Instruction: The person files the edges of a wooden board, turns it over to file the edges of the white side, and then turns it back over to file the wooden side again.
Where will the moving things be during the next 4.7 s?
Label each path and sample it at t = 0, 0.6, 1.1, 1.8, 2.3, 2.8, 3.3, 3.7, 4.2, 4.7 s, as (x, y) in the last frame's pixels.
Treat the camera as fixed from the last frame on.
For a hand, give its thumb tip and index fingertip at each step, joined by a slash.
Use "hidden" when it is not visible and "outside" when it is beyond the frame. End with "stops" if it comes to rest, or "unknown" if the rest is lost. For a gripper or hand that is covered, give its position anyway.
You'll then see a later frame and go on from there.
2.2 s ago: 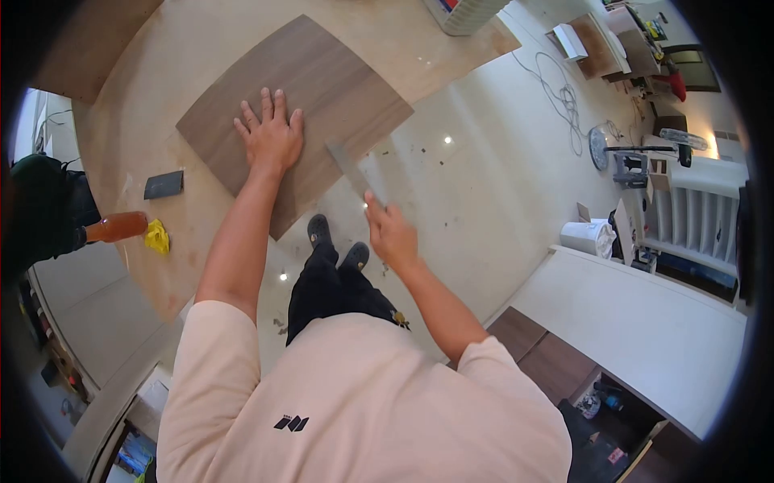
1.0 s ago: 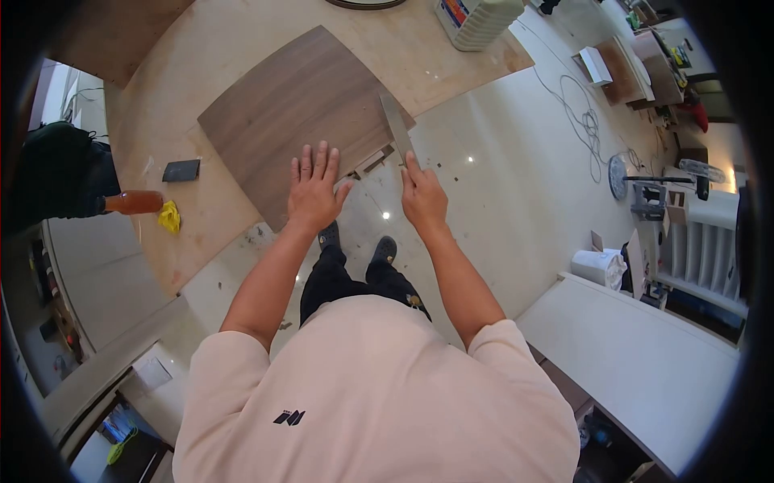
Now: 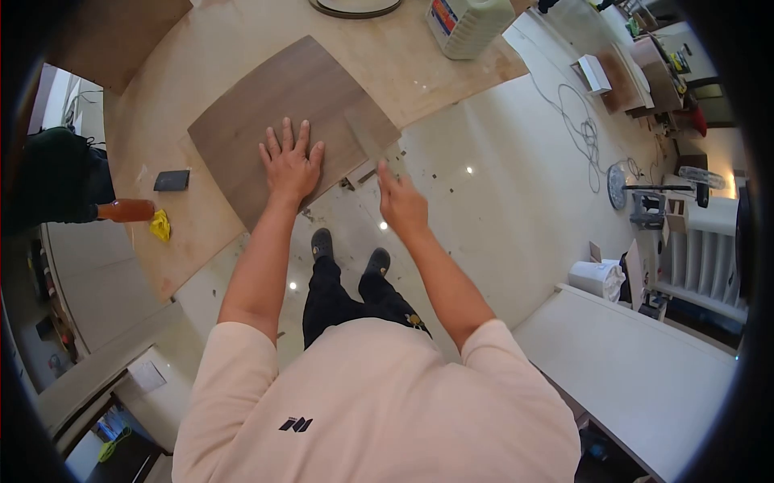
flat metal file with black and yellow handle: (374, 152) (388, 165) (398, 175) (392, 174) (398, 144) (392, 130) (375, 183) (371, 194) (360, 179) (354, 152)
left hand: (320, 144)/(304, 121) (318, 145)/(304, 123) (316, 150)/(299, 129) (329, 112)/(306, 91) (329, 112)/(307, 91) (327, 118)/(309, 94) (319, 122)/(307, 98) (311, 123)/(308, 101) (310, 126)/(307, 104) (308, 129)/(307, 107)
right hand: (381, 185)/(380, 163) (393, 195)/(393, 175) (402, 208)/(402, 188) (397, 208)/(396, 186) (403, 178)/(402, 158) (395, 160)/(395, 141) (382, 205)/(379, 185) (376, 212)/(374, 194) (367, 213)/(366, 195) (360, 186)/(358, 165)

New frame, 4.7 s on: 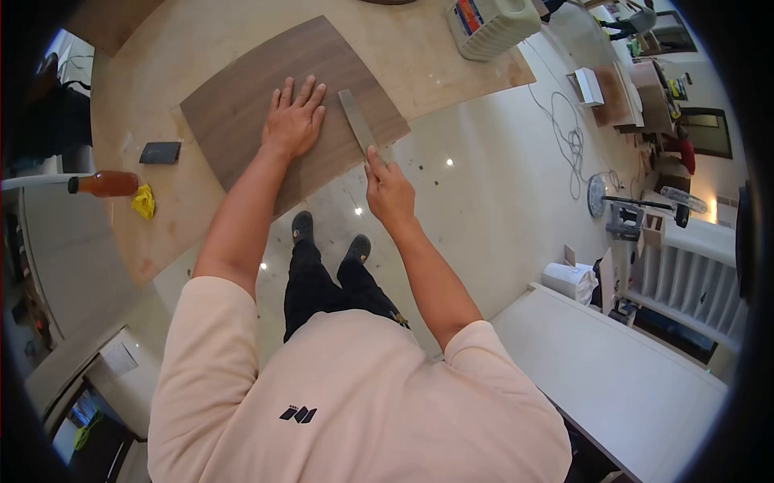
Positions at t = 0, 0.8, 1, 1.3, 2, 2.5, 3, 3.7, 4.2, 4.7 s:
flat metal file with black and yellow handle: (365, 139) (368, 134) (358, 185) (360, 169) (350, 161) (353, 154) (291, 86) (320, 292) (360, 289) (335, 237)
right hand: (368, 175)/(368, 154) (369, 170)/(370, 149) (363, 212)/(363, 191) (363, 199)/(364, 178) (356, 198)/(357, 175) (360, 187)/(358, 164) (300, 117)/(302, 89) (344, 173)/(315, 153) (303, 187)/(285, 177) (324, 103)/(312, 75)

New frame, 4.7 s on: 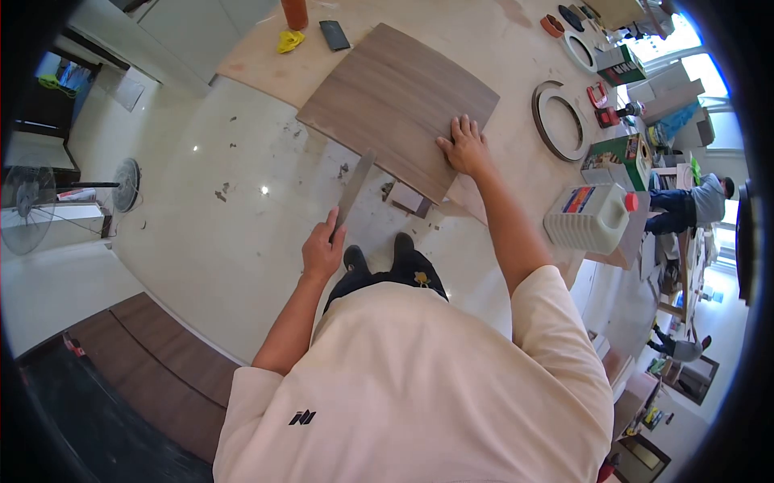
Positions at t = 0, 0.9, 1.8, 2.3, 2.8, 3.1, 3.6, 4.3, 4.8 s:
flat metal file with black and yellow handle: (343, 205) (361, 176) (377, 205) (397, 199) (422, 184) (386, 208) (402, 191) (377, 192) (382, 174)
left hand: (344, 229)/(335, 207) (357, 204)/(356, 184) (370, 234)/(371, 211) (387, 225)/(391, 203) (408, 215)/(414, 193) (382, 236)/(384, 214) (393, 219)/(395, 197) (376, 214)/(377, 193) (373, 201)/(375, 180)

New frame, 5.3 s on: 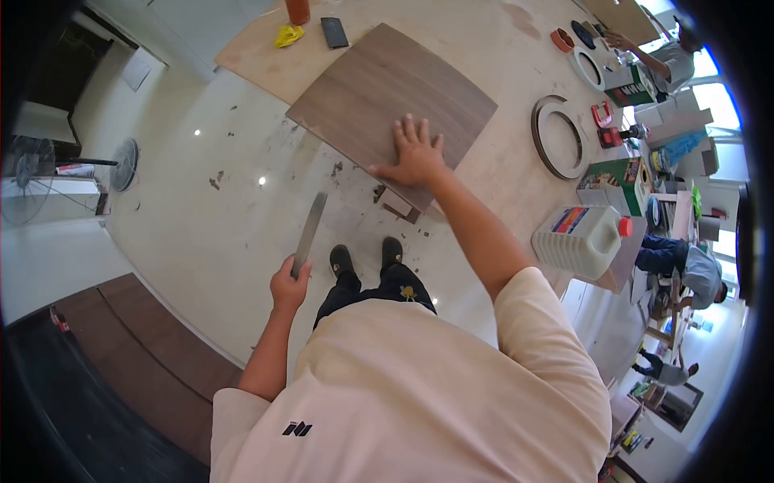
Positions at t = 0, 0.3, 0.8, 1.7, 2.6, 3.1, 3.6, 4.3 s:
flat metal file with black and yellow handle: (304, 245) (317, 257) (344, 205) (369, 215) (378, 219) (406, 214) (433, 201) (402, 216)
left hand: (310, 264)/(300, 257) (323, 276)/(314, 271) (345, 228)/(337, 207) (365, 238)/(365, 216) (378, 241)/(378, 220) (398, 239)/(397, 218) (421, 229)/(424, 210) (395, 242)/(395, 220)
right hand: (374, 168)/(401, 121) (366, 165)/(378, 114) (427, 142)/(450, 107) (439, 143)/(446, 109) (465, 167)/(439, 118) stops

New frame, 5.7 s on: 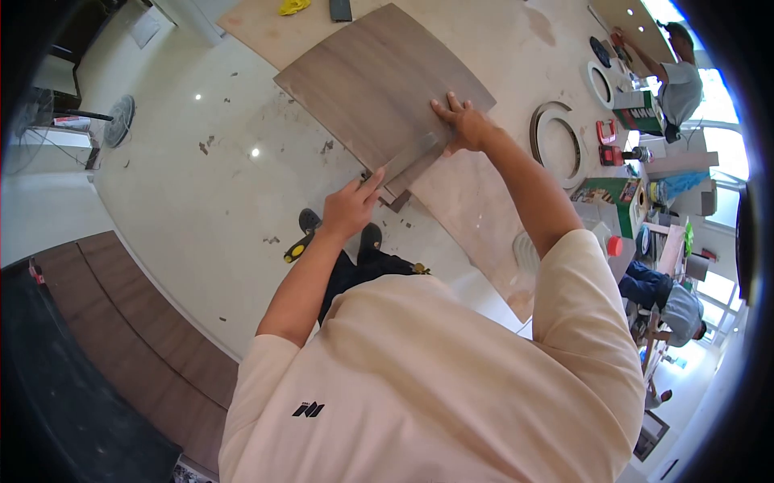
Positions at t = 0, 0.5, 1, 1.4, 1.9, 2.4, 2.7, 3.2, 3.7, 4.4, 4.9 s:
flat metal file with black and yellow handle: (391, 169) (355, 177) (357, 170) (359, 168) (390, 165) (397, 176) (377, 184) (403, 177) (373, 179) (391, 169) (395, 206)
left hand: (375, 194)/(381, 169) (346, 198)/(350, 175) (348, 199)/(351, 176) (348, 195)/(352, 171) (374, 186)/(381, 163) (383, 200)/(389, 176) (366, 212)/(369, 189) (387, 200)/(394, 177) (362, 204)/(367, 180) (377, 192)/(382, 168) (380, 229)/(387, 207)

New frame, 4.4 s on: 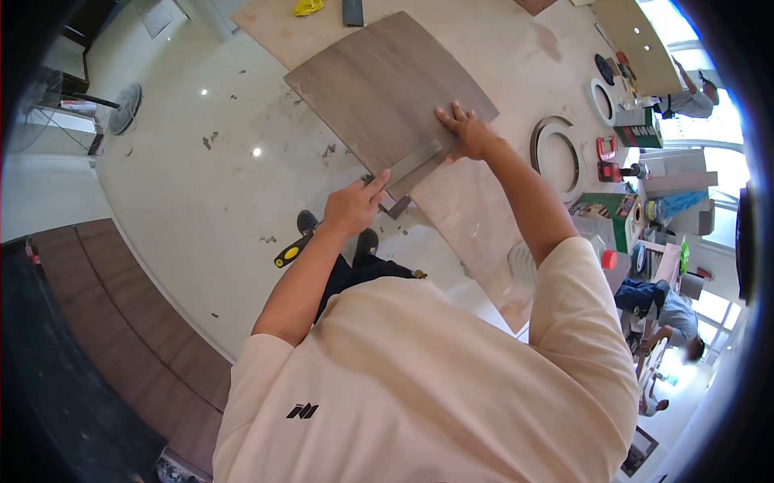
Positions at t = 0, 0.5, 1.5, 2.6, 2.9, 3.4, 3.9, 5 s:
flat metal file with black and yellow handle: (394, 173) (396, 210) (370, 212) (387, 197) (410, 187) (385, 205) (340, 247) (332, 238)
left hand: (378, 195)/(385, 172) (380, 231)/(387, 210) (369, 231)/(371, 211) (379, 223)/(383, 200) (397, 214)/(403, 190) (379, 228)/(383, 206) (338, 263)/(330, 240) (337, 252)/(324, 231)
right hand: (453, 163)/(437, 109) (452, 165)/(435, 111) (454, 164)/(437, 110) (451, 163)/(436, 109) (454, 163)/(437, 109) (453, 165)/(437, 110) (408, 179)/(413, 161) (393, 201)/(395, 195)

